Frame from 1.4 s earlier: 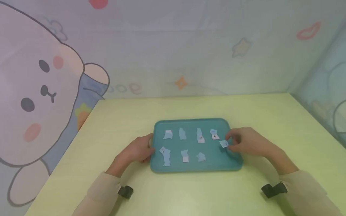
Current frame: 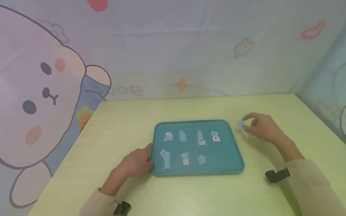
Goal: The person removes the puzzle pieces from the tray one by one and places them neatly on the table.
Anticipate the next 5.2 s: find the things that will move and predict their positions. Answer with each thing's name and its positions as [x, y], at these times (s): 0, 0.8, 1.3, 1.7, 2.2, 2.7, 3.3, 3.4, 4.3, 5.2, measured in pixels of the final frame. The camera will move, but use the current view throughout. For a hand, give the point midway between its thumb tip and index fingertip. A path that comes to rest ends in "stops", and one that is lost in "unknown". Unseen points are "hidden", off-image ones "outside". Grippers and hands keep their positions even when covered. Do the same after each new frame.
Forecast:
right hand: [237, 123] [235, 122] [234, 122] [233, 123] [232, 123] [230, 119] [215, 128] [212, 132] [200, 156] [200, 158]

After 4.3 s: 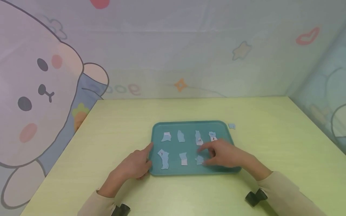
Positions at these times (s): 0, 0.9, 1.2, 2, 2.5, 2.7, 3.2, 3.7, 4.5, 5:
star-shaped light blue puzzle piece: [200, 160] [200, 160] [200, 160] [201, 156] [203, 150] [206, 146] [214, 137] [222, 131] [233, 126] [236, 125]
right hand: [198, 156] [198, 158] [198, 158] [199, 153] [202, 148] [204, 144] [212, 136] [219, 131] [229, 125] [232, 123]

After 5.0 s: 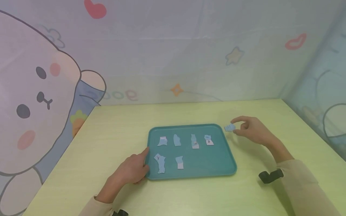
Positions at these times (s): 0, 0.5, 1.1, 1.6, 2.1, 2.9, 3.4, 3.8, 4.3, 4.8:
star-shaped light blue puzzle piece: [232, 127] [233, 127] [236, 126] [239, 125] [241, 125] [241, 125] [242, 126] [242, 127] [240, 128] [238, 128]
right hand: [227, 126] [229, 125] [231, 124] [233, 124] [236, 123] [237, 124] [237, 125] [236, 125] stops

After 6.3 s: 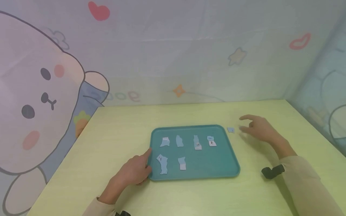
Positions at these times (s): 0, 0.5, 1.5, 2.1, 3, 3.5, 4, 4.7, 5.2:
right hand: [233, 122] [227, 118] [207, 128] [197, 135] [184, 152] [182, 158] stops

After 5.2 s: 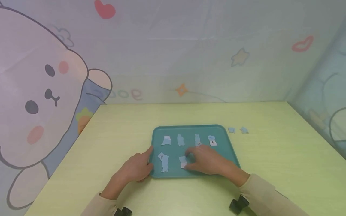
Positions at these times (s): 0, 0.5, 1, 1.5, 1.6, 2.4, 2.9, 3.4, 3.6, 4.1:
rectangular blue and white puzzle piece: [183, 162] [184, 158] [189, 149] [194, 144] [195, 142] [208, 134] [216, 130] [224, 125] [226, 124] [233, 123]
right hand: [184, 159] [184, 155] [190, 146] [194, 142] [195, 141] [207, 134] [214, 129] [223, 125] [225, 124] [230, 123]

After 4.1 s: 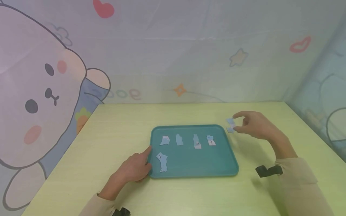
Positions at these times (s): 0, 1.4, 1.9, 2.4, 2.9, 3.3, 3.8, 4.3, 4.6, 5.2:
rectangular blue and white puzzle piece: [231, 123] [244, 121] [247, 122] [250, 125] [251, 127] [252, 129] stops
right hand: [229, 123] [239, 121] [243, 122] [245, 124] [245, 126] [248, 128] [248, 128] [248, 128] [247, 124] [245, 112]

